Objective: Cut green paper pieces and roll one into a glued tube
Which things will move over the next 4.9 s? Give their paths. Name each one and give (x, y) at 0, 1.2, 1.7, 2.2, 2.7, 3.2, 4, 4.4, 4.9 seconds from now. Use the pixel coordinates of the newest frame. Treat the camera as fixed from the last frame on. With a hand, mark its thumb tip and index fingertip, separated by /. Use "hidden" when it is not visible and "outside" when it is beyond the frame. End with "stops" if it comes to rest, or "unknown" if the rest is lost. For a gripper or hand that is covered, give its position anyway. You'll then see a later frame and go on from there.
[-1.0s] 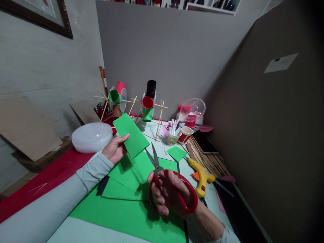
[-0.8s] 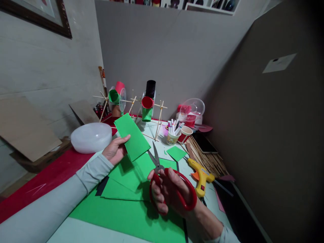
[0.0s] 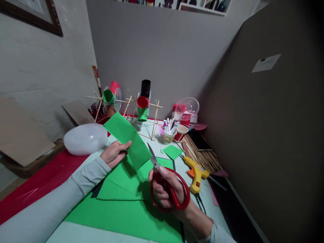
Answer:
narrow green paper strip: (129, 140) (134, 148) (135, 151) (136, 151) (138, 154) (140, 158) (146, 166) (147, 168) (149, 171)
left hand: (132, 142)/(132, 144) (136, 149)/(137, 145) (137, 152)/(138, 145) (138, 153)/(139, 147) (140, 156)/(142, 149) (143, 159)/(144, 151) (148, 164)/(150, 155) (149, 167)/(152, 159) (152, 171)/(155, 161)
right hand: (160, 165)/(150, 179) (160, 163)/(156, 194) (159, 165)/(153, 178) (161, 166)/(149, 160) (160, 165)/(150, 160) (161, 166)/(152, 158) (163, 165)/(153, 156) stops

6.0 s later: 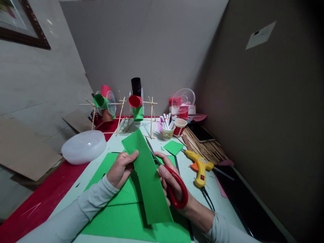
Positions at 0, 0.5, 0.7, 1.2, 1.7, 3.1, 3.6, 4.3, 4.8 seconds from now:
red-handled scissors: (166, 177) (166, 177) (167, 177) (167, 174) (167, 173) (184, 169) stops
narrow green paper strip: (148, 174) (150, 179) (151, 179) (151, 186) (149, 186) (130, 193) (151, 162) (128, 128) (130, 129)
left hand: (143, 151)/(142, 158) (147, 155)/(147, 162) (148, 156)/(147, 162) (150, 160)/(152, 168) (152, 160)/(152, 175) (145, 170)/(149, 155) unknown
right hand: (160, 164)/(152, 158) (161, 162)/(153, 157) (160, 161)/(154, 157) (162, 161)/(156, 156) (163, 159)/(156, 155) (165, 156)/(163, 152) (173, 147)/(174, 152) (155, 182)/(156, 165) (152, 184)/(154, 162)

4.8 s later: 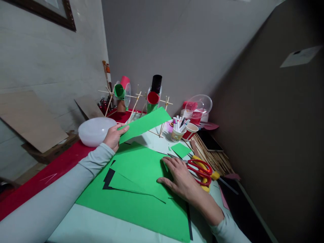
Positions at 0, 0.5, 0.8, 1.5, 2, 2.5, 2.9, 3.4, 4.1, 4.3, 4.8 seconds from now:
narrow green paper strip: (145, 124) (144, 121) (142, 120) (142, 120) (144, 127) (150, 163) (149, 166) (149, 166) (149, 166) (149, 166) hidden
wide green paper sheet: (140, 167) (140, 167) (140, 167) (145, 154) (195, 139) (195, 142) (167, 150) (155, 145) (155, 142) (151, 143) (149, 144)
left hand: (127, 123)/(129, 125) (126, 122)/(128, 123) (125, 122)/(127, 122) (124, 121)/(127, 122) (129, 125)/(130, 127) (143, 153)/(139, 150) (149, 141)/(151, 143) (145, 141)/(143, 138) (140, 138)/(141, 133) (134, 132)/(136, 128) (147, 140)/(150, 138)
right hand: (158, 180)/(161, 160) (156, 181)/(161, 158) (157, 179)/(161, 156) (158, 164)/(160, 152) (217, 132)/(223, 118) (213, 133)/(209, 126) (192, 138)/(187, 132) (176, 149)/(177, 138) (175, 150)/(174, 150) (171, 151)/(169, 149) (160, 157)/(156, 152)

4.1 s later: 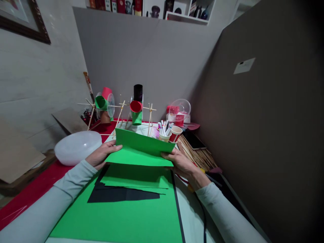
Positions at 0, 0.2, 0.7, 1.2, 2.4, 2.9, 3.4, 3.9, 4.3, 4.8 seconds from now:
wide green paper sheet: (142, 150) (137, 151) (135, 153) (129, 160) (140, 182) (144, 183) (147, 182) (150, 186) (152, 184) (152, 177)
left hand: (125, 148)/(126, 142) (118, 143)/(120, 138) (132, 149)/(136, 147) (132, 154)/(137, 149) (153, 178)/(154, 184) (156, 187)/(161, 189) (158, 184)/(162, 189) (159, 192)/(160, 186) (158, 185)/(156, 189) (154, 176)/(156, 179)
right hand: (160, 155)/(159, 155) (156, 156)/(154, 154) (146, 164)/(142, 159) (153, 180)/(132, 159) (153, 154)/(148, 151) (162, 147)/(157, 154) (163, 147)/(157, 151) (163, 147)/(160, 146) (167, 144)/(166, 142) (168, 142)/(164, 145)

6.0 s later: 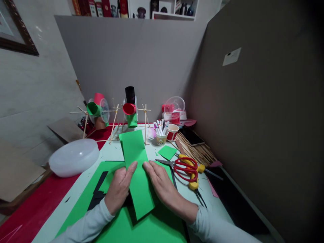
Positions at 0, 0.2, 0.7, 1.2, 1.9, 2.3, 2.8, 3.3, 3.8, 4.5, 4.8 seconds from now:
wide green paper sheet: (138, 173) (135, 171) (130, 166) (127, 162) (129, 159) (120, 181) (112, 193) (111, 193) (122, 169) (122, 162) (119, 159)
left hand: (141, 168)/(135, 178) (139, 162)/(130, 182) (132, 157)/(131, 172) (127, 152)/(127, 167) (114, 140)/(109, 137) (139, 168)/(137, 175) (118, 172)/(109, 177) (90, 158)/(84, 161) (93, 122)/(105, 126) (123, 149)/(123, 149) (119, 152)/(117, 154)
right hand: (144, 164)/(142, 171) (144, 164)/(146, 175) (143, 167)/(144, 177) (141, 166)/(145, 179) (144, 162)/(149, 173) (135, 174)/(139, 183) (130, 183)/(142, 192) (131, 184)/(142, 192) (138, 170)/(144, 182) (132, 180)/(137, 187) (131, 181)/(138, 189)

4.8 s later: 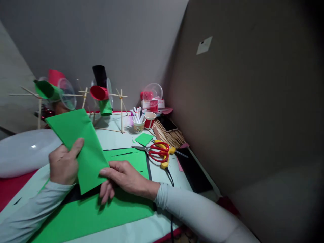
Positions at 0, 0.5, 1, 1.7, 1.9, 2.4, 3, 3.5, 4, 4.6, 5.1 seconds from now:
red-handled scissors: (154, 151) (154, 151) (154, 151) (154, 151) (154, 151) (149, 150) (113, 169) (118, 173) (120, 173) (121, 173) (119, 176)
wide green paper sheet: (84, 148) (84, 144) (108, 178) (114, 191) (112, 185) (96, 152) (65, 137) (69, 138) (70, 138) (73, 140) (73, 141)
left hand: (85, 142)/(82, 144) (84, 142)/(80, 147) (117, 157)/(115, 159) (125, 167)/(124, 172) (122, 167)/(116, 176) (95, 142)/(99, 140) (62, 127)/(65, 126) (67, 129)/(68, 127) (70, 129)/(70, 127) (79, 133)/(77, 134) (78, 135)/(79, 136)
right hand: (98, 169)/(107, 176) (100, 168)/(111, 180) (124, 144)/(124, 155) (135, 135)/(135, 144) (137, 130)/(134, 140) (155, 154)/(151, 151) (120, 160)/(104, 169) (123, 163)/(106, 181) (122, 163)/(106, 182) (120, 165)/(109, 179) (112, 170)/(108, 184)

